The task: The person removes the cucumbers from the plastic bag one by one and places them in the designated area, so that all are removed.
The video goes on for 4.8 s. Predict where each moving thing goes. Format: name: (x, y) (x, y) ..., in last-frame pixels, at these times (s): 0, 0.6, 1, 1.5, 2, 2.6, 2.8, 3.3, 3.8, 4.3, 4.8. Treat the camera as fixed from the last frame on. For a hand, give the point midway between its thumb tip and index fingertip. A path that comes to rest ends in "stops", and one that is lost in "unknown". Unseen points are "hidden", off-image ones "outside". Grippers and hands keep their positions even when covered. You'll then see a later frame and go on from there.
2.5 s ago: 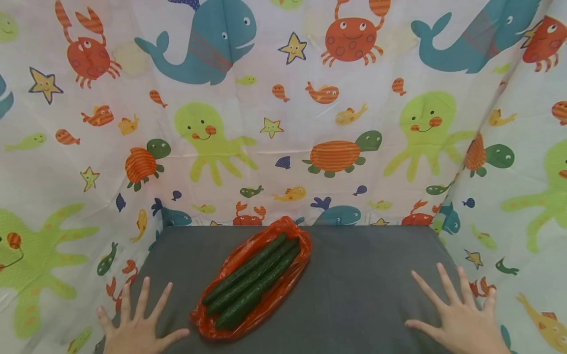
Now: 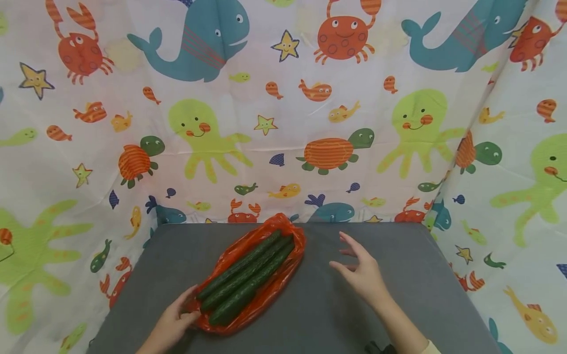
green cucumber: (253, 283) (253, 283) (253, 283) (275, 311) (283, 314) (286, 313) (281, 313) (278, 305) (315, 269) (350, 241) (364, 226)
left hand: (204, 295) (203, 301) (204, 303) stops
right hand: (336, 248) (309, 249) (286, 256) (266, 283) (276, 297) (282, 320) (276, 321) (276, 309) (311, 271) (341, 243) (354, 225)

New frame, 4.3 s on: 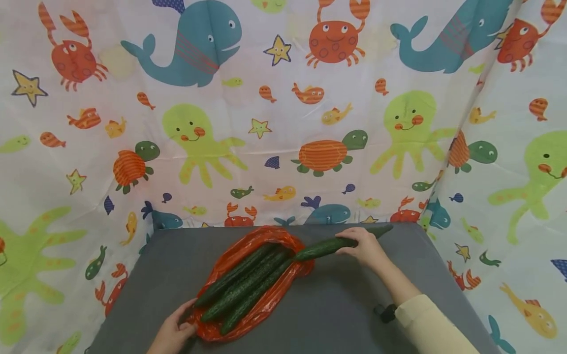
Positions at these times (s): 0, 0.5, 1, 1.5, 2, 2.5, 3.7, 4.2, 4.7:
green cucumber: (346, 242) (359, 227) (367, 229) (368, 236) stops
right hand: (338, 244) (350, 226) (356, 229) (355, 234) (355, 233) (357, 229) (334, 223) (322, 223) (308, 227)

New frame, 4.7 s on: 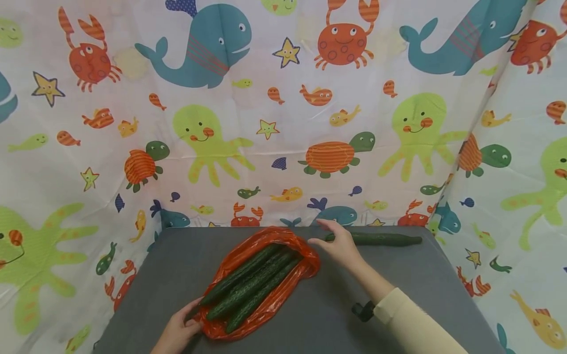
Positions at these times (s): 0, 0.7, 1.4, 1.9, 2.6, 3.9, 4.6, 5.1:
right hand: (314, 229) (296, 245) (273, 265) (269, 270) (265, 278) (261, 282) (258, 283) (256, 285)

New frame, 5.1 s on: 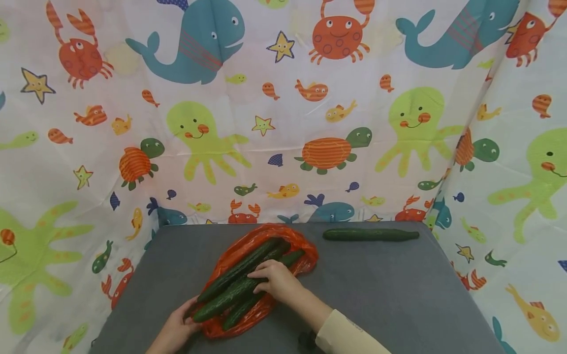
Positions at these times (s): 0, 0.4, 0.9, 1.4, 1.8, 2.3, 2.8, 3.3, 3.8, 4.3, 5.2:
green cucumber: (246, 286) (241, 291) (253, 287) (281, 273) (299, 262) (326, 248) (353, 241) (364, 240) (371, 242) stops
right hand: (253, 282) (247, 287) (259, 282) (283, 269) (303, 258) (327, 246) (349, 240) (358, 238) (364, 241) (367, 243) (351, 234)

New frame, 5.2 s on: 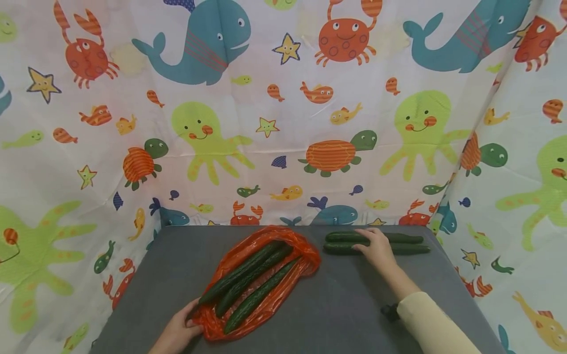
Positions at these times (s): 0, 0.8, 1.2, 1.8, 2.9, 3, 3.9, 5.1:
green cucumber: (259, 294) (259, 294) (259, 294) (259, 294) (259, 295) (259, 295) (244, 286) (288, 260)
right hand: (355, 237) (321, 234) (294, 247) (274, 266) (263, 292) (263, 292) (247, 281) (291, 258)

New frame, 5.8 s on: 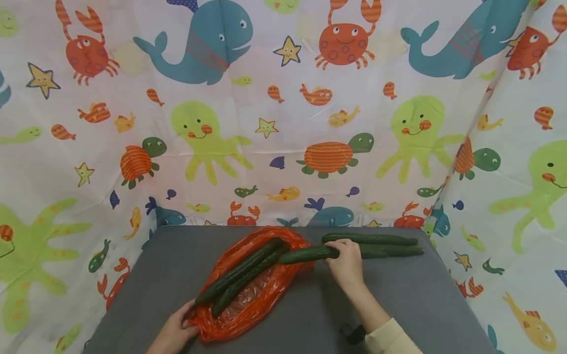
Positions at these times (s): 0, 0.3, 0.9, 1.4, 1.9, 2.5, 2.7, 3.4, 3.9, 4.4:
green cucumber: (333, 253) (348, 252) (371, 255) (377, 257) stops
right hand: (326, 252) (341, 251) (363, 252) (370, 254) (370, 257) (356, 249) (349, 247) (314, 243) (290, 248) (266, 255)

